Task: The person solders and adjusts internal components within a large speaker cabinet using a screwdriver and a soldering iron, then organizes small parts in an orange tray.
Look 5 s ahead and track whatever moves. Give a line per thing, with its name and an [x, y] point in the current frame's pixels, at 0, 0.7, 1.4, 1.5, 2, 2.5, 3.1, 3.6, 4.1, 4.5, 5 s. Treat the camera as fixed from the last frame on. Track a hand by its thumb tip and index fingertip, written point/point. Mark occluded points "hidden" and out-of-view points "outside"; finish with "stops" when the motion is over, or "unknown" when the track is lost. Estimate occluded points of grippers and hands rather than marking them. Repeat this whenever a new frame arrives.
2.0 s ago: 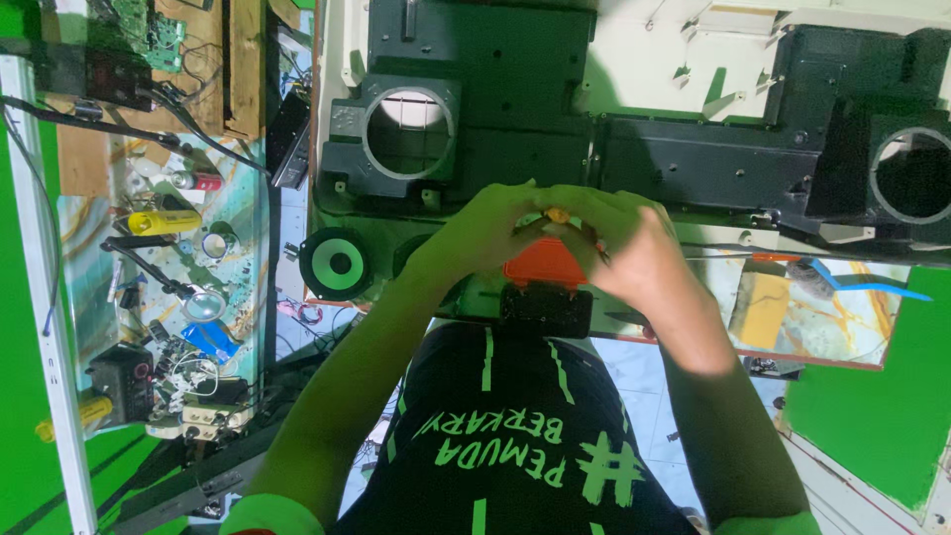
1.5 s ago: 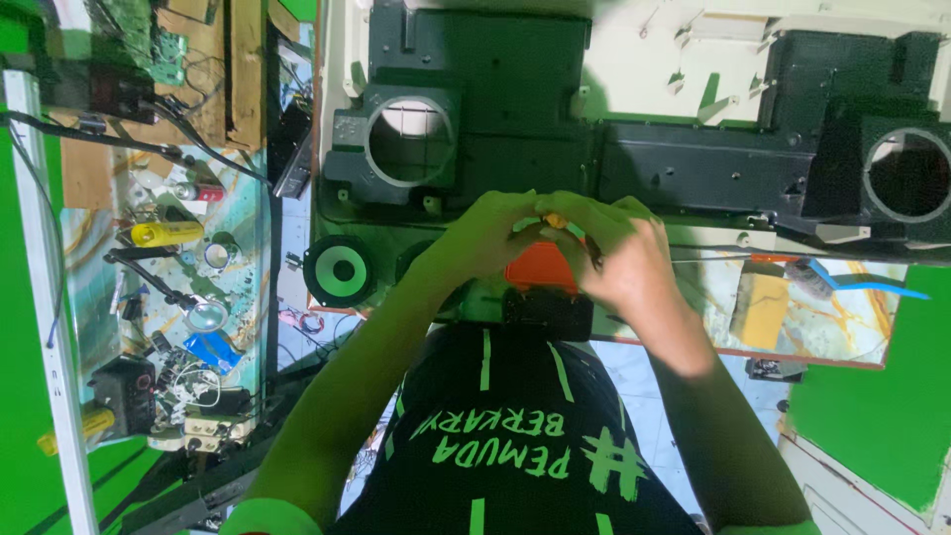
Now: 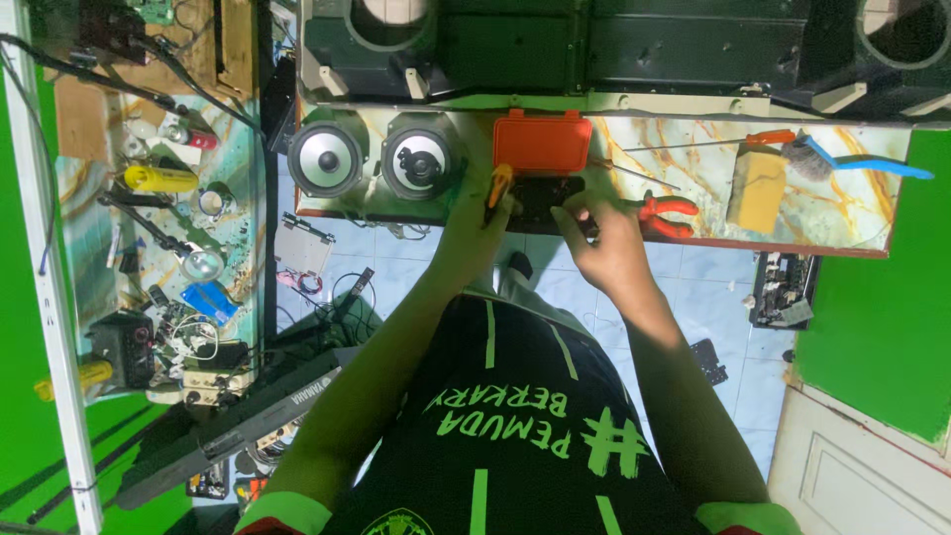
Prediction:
long screwdriver with orange and black handle: [498, 190] [539, 207] [540, 202] [543, 198] [518, 212] [518, 208] [526, 150] [562, 152] [660, 88] [666, 90] [684, 88]
small metal screw: hidden hidden hidden hidden hidden hidden hidden hidden [496, 93] [504, 90] [517, 96]
left hand: [508, 200]/[507, 186] [531, 223]/[525, 212] [535, 215]/[539, 191] [535, 218]/[538, 192] [511, 225]/[514, 204] [494, 197]/[520, 207] [512, 125]/[522, 131] [522, 107]/[528, 108] [496, 104]/[492, 90] [493, 90]/[505, 85] [503, 97]/[516, 92]
right hand: [558, 216]/[569, 214] [567, 203]/[562, 203] [562, 183]/[561, 177] [565, 199]/[562, 193] [586, 192]/[575, 186] [570, 207]/[554, 205] [523, 201]/[520, 184] [497, 182]/[489, 170] [570, 97]/[570, 93] [582, 85]/[570, 75] [544, 90]/[538, 84]

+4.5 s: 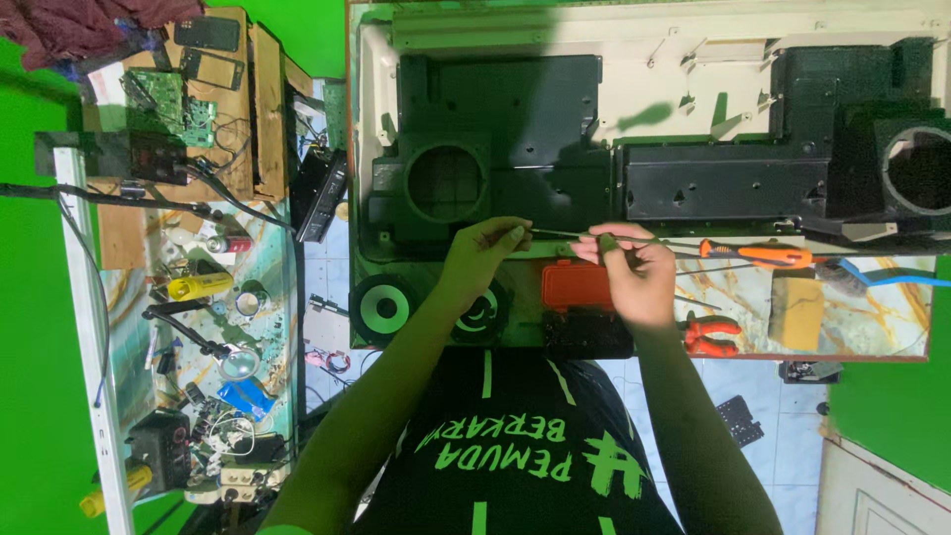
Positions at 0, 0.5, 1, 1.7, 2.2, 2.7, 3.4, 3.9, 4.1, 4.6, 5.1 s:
long screwdriver with orange and black handle: [687, 248] [704, 251] [714, 242] [710, 244] [709, 244] [688, 237] [609, 237] [604, 238] [599, 238] stops
left hand: [519, 233]/[529, 223] [529, 243]/[541, 234] [531, 239]/[542, 236] [535, 234]/[551, 232] [530, 229]/[552, 229] [506, 249]/[511, 228] [512, 277]/[497, 254] stops
right hand: [607, 240]/[595, 229] [570, 245]/[564, 236] [569, 245]/[563, 242] [569, 243]/[566, 237] [570, 244]/[567, 236] [569, 243]/[567, 235] [541, 246]/[542, 241] stops

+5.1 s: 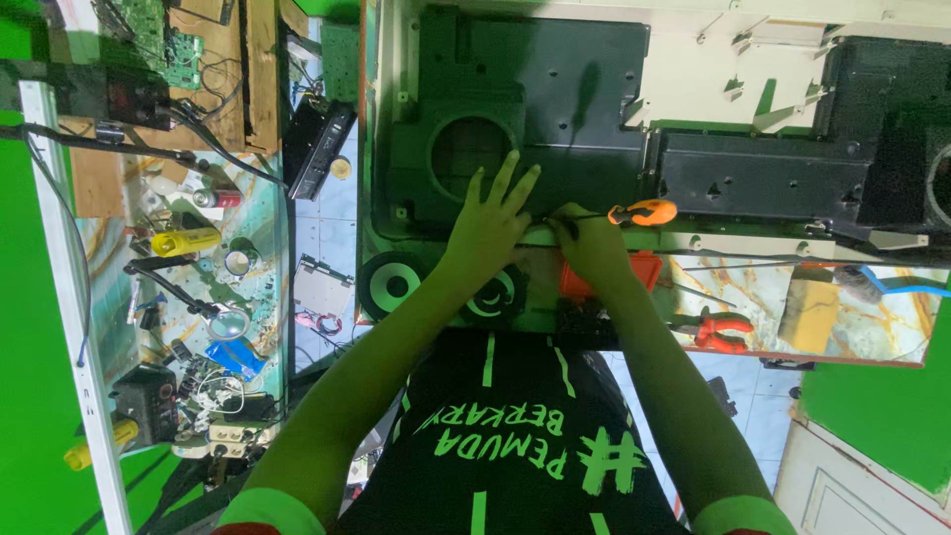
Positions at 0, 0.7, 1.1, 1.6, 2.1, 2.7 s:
long screwdriver with orange and black handle: [614, 215] [575, 220] [573, 216] [586, 218] [585, 226] [587, 216]
left hand: [527, 253]/[512, 229] [604, 245]/[603, 206] [567, 234]/[596, 196] [586, 234]/[595, 195] [579, 241]/[590, 217] [575, 223]/[587, 200]
right hand: [554, 224]/[555, 218] [550, 230]/[546, 220] [622, 207]/[610, 180] [605, 231]/[606, 221] [586, 247]/[591, 233] [599, 227]/[592, 226]

